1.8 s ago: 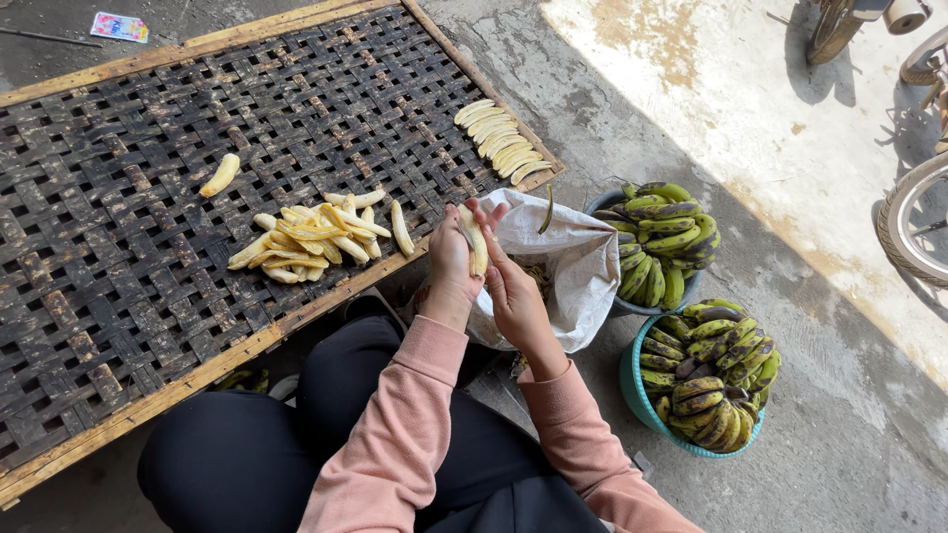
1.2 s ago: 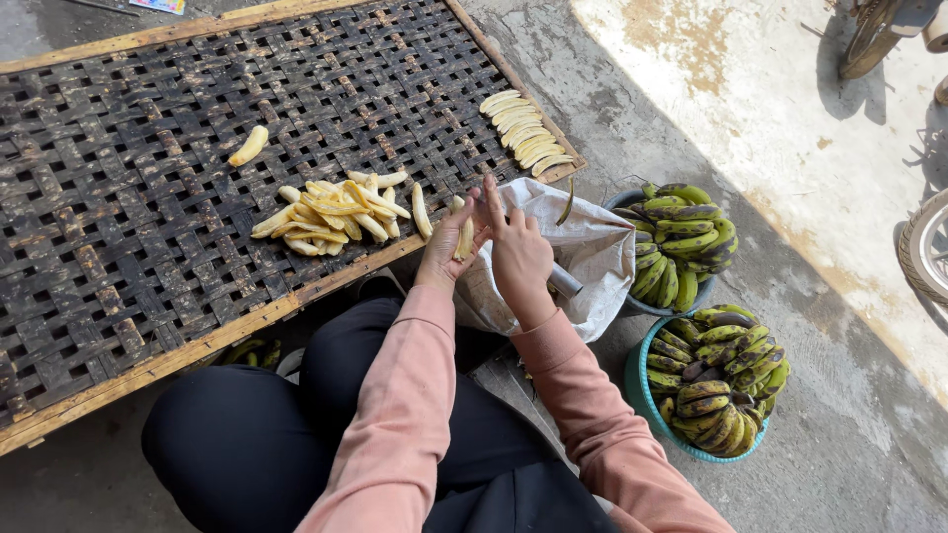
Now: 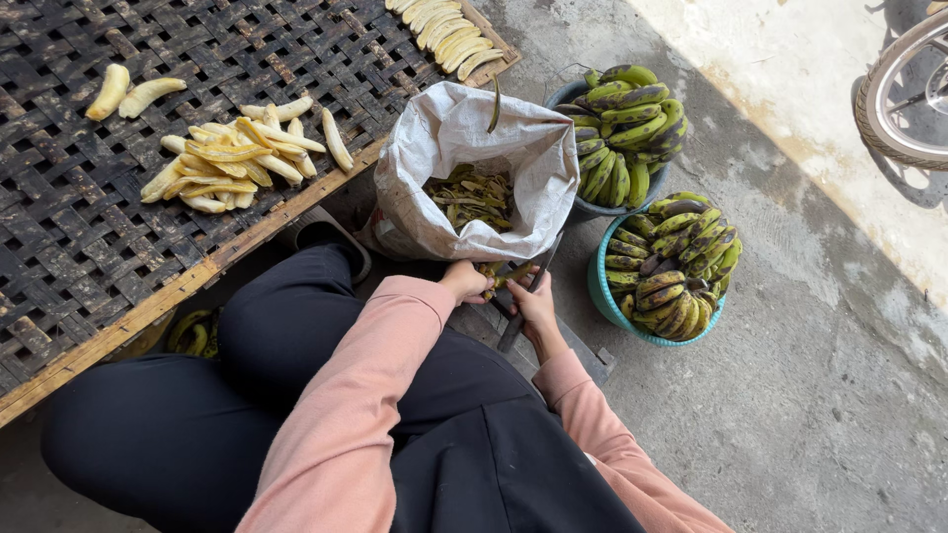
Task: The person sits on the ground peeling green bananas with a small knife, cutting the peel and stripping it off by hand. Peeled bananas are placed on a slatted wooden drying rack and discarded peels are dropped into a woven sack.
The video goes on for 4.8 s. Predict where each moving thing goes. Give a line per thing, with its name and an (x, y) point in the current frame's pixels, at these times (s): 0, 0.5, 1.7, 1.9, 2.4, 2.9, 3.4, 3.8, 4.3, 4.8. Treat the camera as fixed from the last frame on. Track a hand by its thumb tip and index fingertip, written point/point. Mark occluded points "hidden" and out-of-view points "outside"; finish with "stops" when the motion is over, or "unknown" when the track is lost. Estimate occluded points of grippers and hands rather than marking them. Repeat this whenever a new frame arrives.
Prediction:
knife: (533, 287) (572, 272) (528, 185) (519, 167) (510, 169) (509, 117) (515, 154) (476, 125) (511, 152) (486, 133)
small banana: (518, 274) (549, 270) (495, 148) (461, 123) (433, 119) (460, 120) (430, 116) (446, 111) (443, 124) (452, 132)
left hand: (498, 282)/(491, 272) (491, 301)/(483, 282) (477, 150)/(492, 134) (478, 156)/(495, 138) (422, 109)/(427, 95) (460, 122)/(466, 114) (431, 113)/(424, 95) (464, 126)/(465, 112) (440, 117)/(449, 112) (445, 124)/(457, 125)
right hand: (508, 277)/(524, 263) (532, 275)/(548, 268) (508, 165)/(508, 137) (525, 145)/(501, 151) (505, 133)/(502, 131) (480, 109)/(476, 110) (492, 147)/(490, 130) (484, 135)/(484, 125) (479, 154)/(488, 133) (474, 131)/(470, 125)

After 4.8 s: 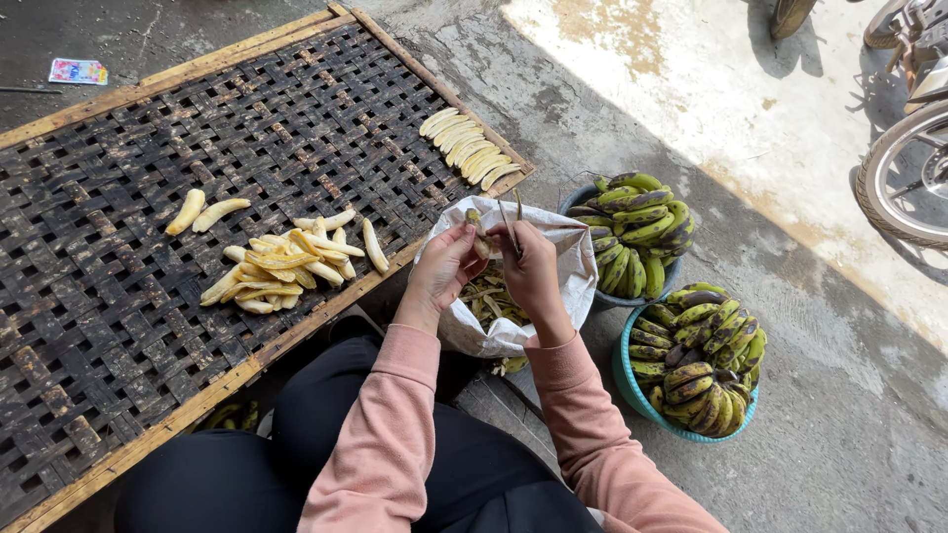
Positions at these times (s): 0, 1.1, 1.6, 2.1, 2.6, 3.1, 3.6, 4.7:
knife: (510, 237) (455, 281) (437, 277) (451, 262) (453, 253) (509, 277) (597, 287) (585, 337)
small banana: (477, 234) (429, 252) (433, 250) (447, 249) (451, 247) (440, 244) (283, 224) hidden
small green banana: (510, 364) (510, 364) (510, 364) (510, 364) (510, 364) (510, 364) (510, 364) (552, 297)
left hand: (470, 227)/(481, 227) (390, 216)/(407, 218) (394, 209)/(412, 212) (423, 216)/(441, 217) (427, 208)/(451, 209) (430, 220)/(447, 215) (209, 207)/(217, 210) (563, 320)/(561, 281)
right hand: (498, 235)/(495, 230) (460, 290)/(456, 242) (452, 291)/(438, 250) (459, 273)/(451, 229) (460, 267)/(475, 216) (455, 258)/(461, 197) (593, 288)/(624, 265) (565, 327)/(561, 315)

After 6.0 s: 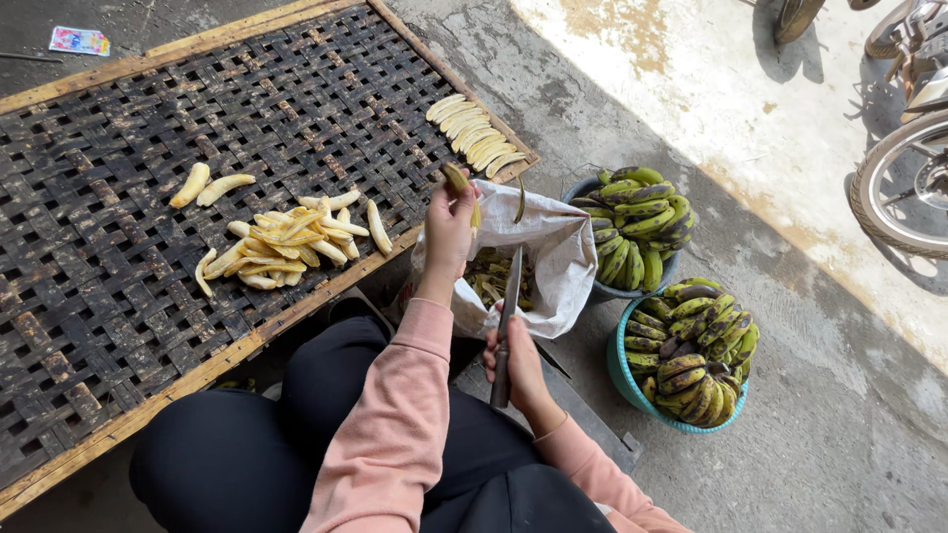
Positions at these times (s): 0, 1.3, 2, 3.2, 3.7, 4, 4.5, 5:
knife: (507, 326) (532, 271) (485, 235) (534, 199) (544, 210) (562, 212) (553, 263) (436, 254)
small green banana: (462, 192) (438, 176) (471, 198) (494, 222) (495, 227) (498, 225) (439, 218) (429, 227)
left hand: (472, 187)/(471, 178) (438, 180)/(428, 155) (472, 198)/(479, 199) (484, 208)/(494, 207) (497, 214)/(491, 199) (483, 202)/(496, 197) (415, 185)/(440, 186) (402, 197)/(419, 188)
right hand: (514, 324)/(500, 309) (547, 251)/(515, 258) (498, 258)/(497, 217) (518, 216)/(510, 220) (529, 215)/(524, 222) (542, 218)/(535, 220) (548, 224)/(554, 197) (461, 276)/(446, 240)

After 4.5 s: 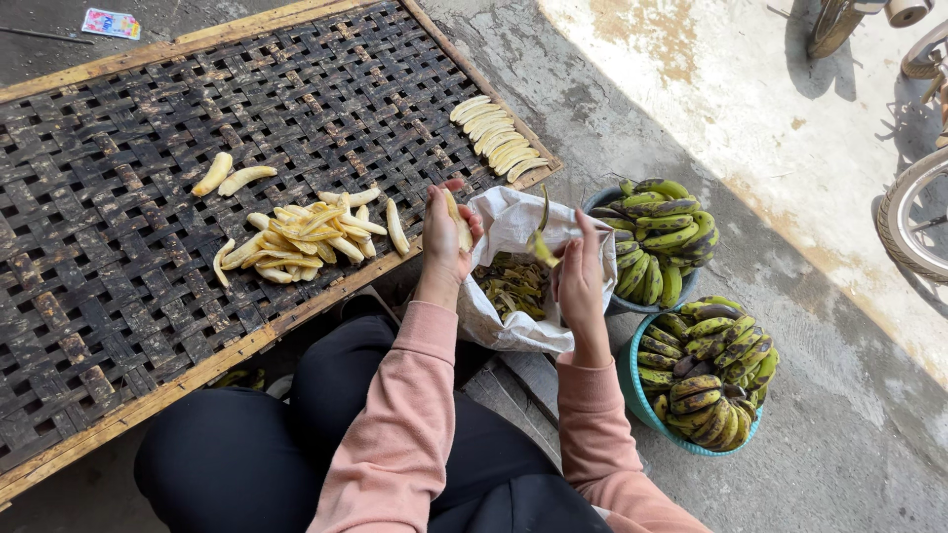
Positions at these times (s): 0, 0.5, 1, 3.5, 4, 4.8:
knife: (570, 274) (453, 259) (461, 253) (754, 317) (738, 345) (745, 340)
large bunch of spotted bananas: (729, 343) (729, 343) (729, 343) (709, 353) (691, 364) (692, 360)
left hand: (434, 187)/(460, 188) (421, 197)/(438, 189) (443, 202)/(456, 200) unknown
right hand: (569, 234)/(576, 207) (477, 282)/(464, 245) (480, 273)/(471, 233) (743, 324)/(751, 339) (716, 339)/(731, 360) (722, 340)/(729, 360)

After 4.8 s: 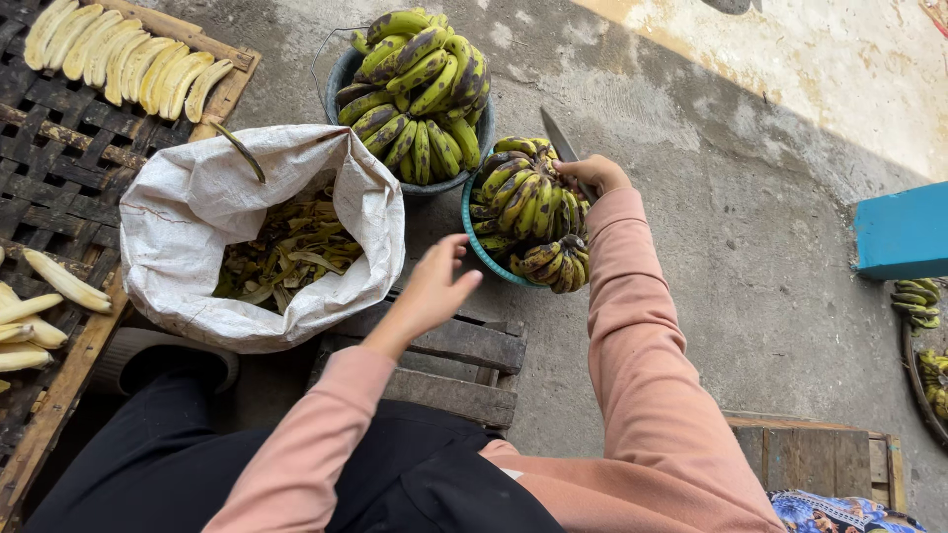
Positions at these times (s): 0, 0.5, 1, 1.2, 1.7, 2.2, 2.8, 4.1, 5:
knife: (566, 152) (520, 204) (463, 269) (436, 300) (454, 274) (470, 369) (464, 250) (336, 223) (315, 196)
small bunch of green bananas: hidden (509, 212) (483, 227) (425, 285) (385, 354) stops
green banana: hidden hidden hidden hidden (448, 388) (463, 398) (408, 301) (264, 217) (199, 216)
large bunch of spotted bananas: (530, 197) (553, 185) (545, 200) stops
left hand: (470, 270)/(457, 232) (515, 241)/(483, 202) (419, 285)/(436, 273) (304, 290)/(341, 270) (350, 307)/(341, 295) (381, 327)/(374, 313) (408, 308)/(399, 251) (259, 202)/(256, 176) (155, 201)/(181, 183)
right hand: (547, 164)/(561, 178) (525, 178)/(543, 181) (497, 246)/(510, 232) (441, 322)/(452, 307) (437, 311)/(443, 301) (472, 403)/(468, 377) (434, 278)/(435, 263) (340, 188)/(310, 214) (298, 220)/(294, 193)

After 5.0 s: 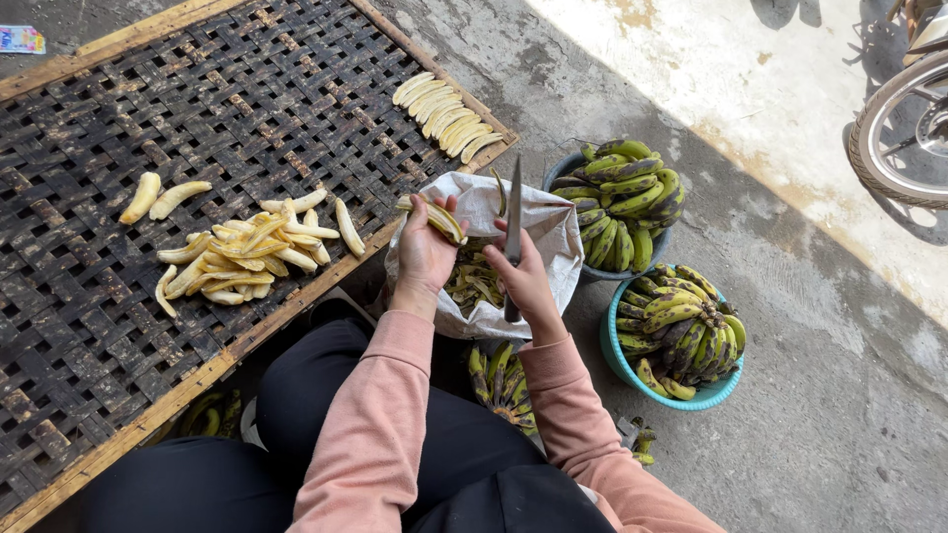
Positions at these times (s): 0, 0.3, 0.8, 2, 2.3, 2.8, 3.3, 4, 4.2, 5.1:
knife: (512, 237) (501, 239) (493, 245) (541, 205) (558, 201) (530, 206) (430, 257) (436, 259) (431, 250) (528, 223)
green banana: (436, 218) (432, 211) (464, 226) (464, 225) (438, 203) (464, 219) (418, 227) (427, 236) (431, 239) hidden
left hand: (410, 198)/(428, 193) (407, 199)/(428, 190) (435, 210)/(464, 212) (478, 226)/(474, 206) (444, 201)/(439, 178) (465, 217)/(453, 199) (383, 192)/(403, 192) (397, 204)/(413, 205) (403, 205)/(418, 207) (242, 257)/(230, 262)
right hand: (493, 249)/(497, 229) (481, 246)/(492, 225) (476, 240)/(480, 223) (516, 215)/(514, 202) (522, 208)/(521, 210) (494, 221)/(496, 211) (453, 278)/(443, 239) (447, 266)/(435, 234) (445, 261)/(434, 229) (531, 247)/(550, 207)

